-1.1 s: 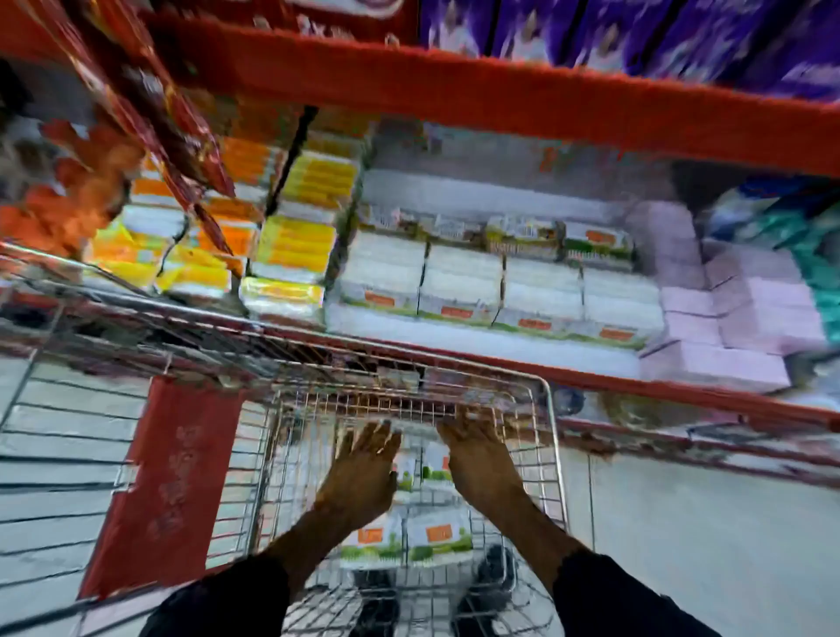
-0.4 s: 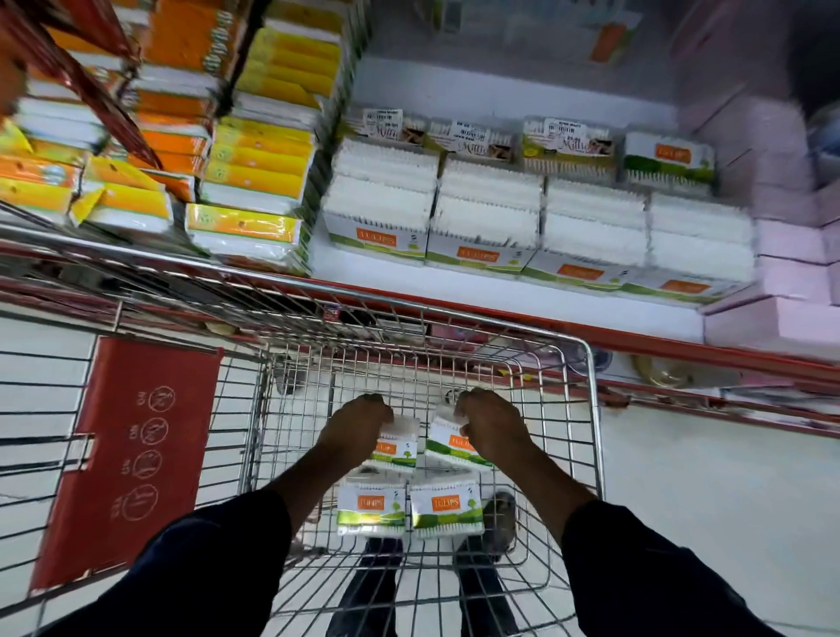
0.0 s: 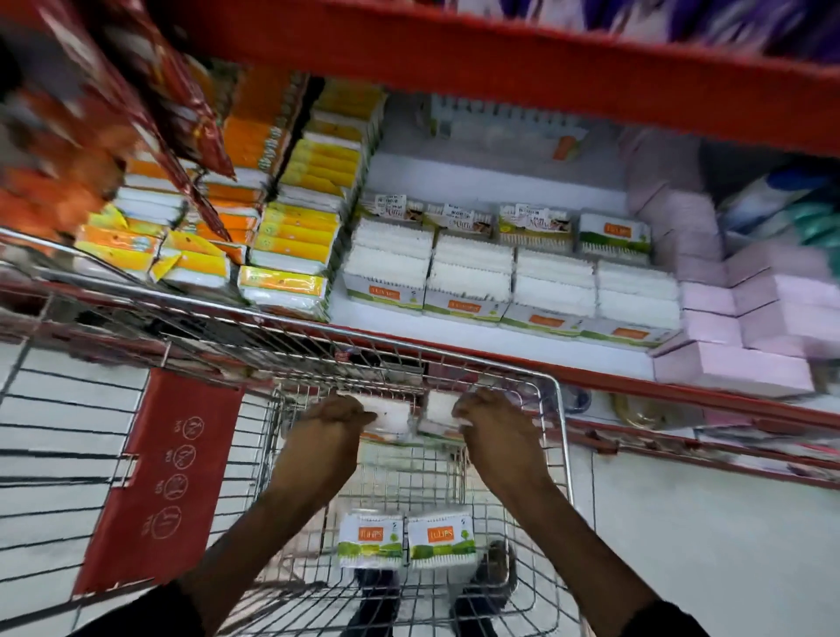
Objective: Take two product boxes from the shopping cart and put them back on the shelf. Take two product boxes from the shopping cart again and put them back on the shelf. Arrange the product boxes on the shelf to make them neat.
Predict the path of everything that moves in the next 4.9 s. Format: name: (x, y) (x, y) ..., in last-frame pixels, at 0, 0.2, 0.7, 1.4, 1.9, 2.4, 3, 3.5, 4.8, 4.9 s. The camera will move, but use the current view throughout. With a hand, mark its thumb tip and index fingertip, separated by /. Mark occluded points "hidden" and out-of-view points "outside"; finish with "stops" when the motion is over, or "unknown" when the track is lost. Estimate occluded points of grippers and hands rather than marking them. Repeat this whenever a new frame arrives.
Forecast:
white and green cotton swab box: (377, 418) (368, 379) (382, 297) (382, 307) stops
white and green cotton swab box: (451, 415) (467, 375) (472, 305) (459, 318) stops
white and green cotton swab box: (370, 539) (370, 539) (370, 539) (370, 539) (370, 539) (370, 539) (379, 525) (433, 405) (569, 336) (569, 335)
white and green cotton swab box: (441, 537) (441, 537) (441, 537) (441, 537) (441, 537) (441, 537) (443, 521) (541, 393) (655, 349) (655, 349)
left hand: (342, 442)/(369, 420) (335, 400)/(360, 376) (351, 314)/(373, 293) (351, 322)/(377, 303) (383, 358)/(385, 309) (370, 530)/(374, 480) (353, 532)/(374, 518) (387, 422)/(414, 401) (531, 353)/(559, 336) (532, 355)/(560, 336)
right hand: (472, 435)/(453, 415) (492, 404)/(472, 379) (501, 343)/(474, 307) (464, 354)/(454, 317) (458, 364)/(458, 314) (448, 535)/(440, 499) (463, 534)/(455, 520) (564, 425)/(545, 399) (671, 375)/(650, 353) (672, 377)/(649, 349)

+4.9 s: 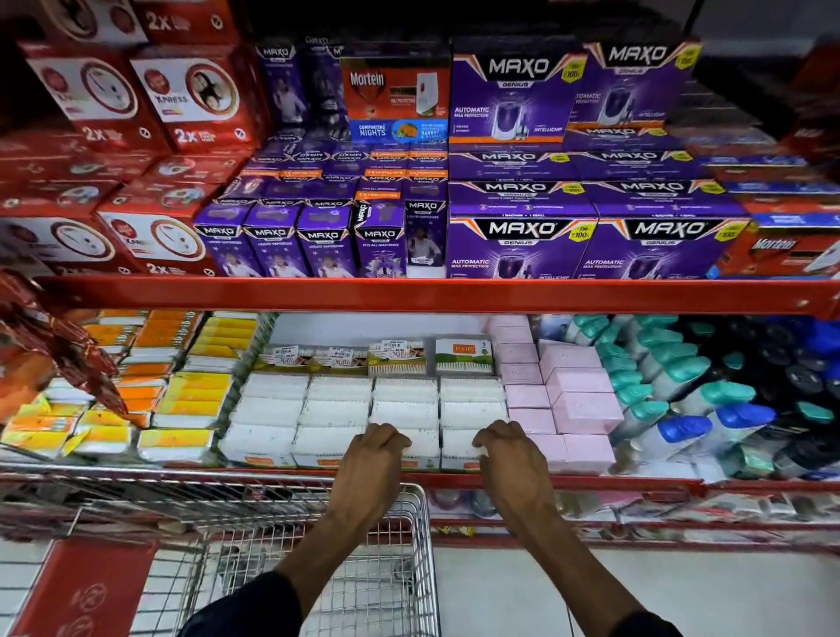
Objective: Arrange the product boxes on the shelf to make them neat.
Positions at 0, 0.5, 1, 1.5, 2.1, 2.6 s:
left hand: (383, 470)/(405, 449) (398, 460)/(409, 444) (396, 459)/(409, 442) (275, 468)/(280, 443) (254, 467)/(270, 453) (293, 470)/(301, 439)
right hand: (497, 470)/(475, 448) (484, 467)/(457, 447) (483, 468)/(455, 446) (365, 471)/(330, 431) (348, 465)/(315, 434) (353, 464)/(378, 419)

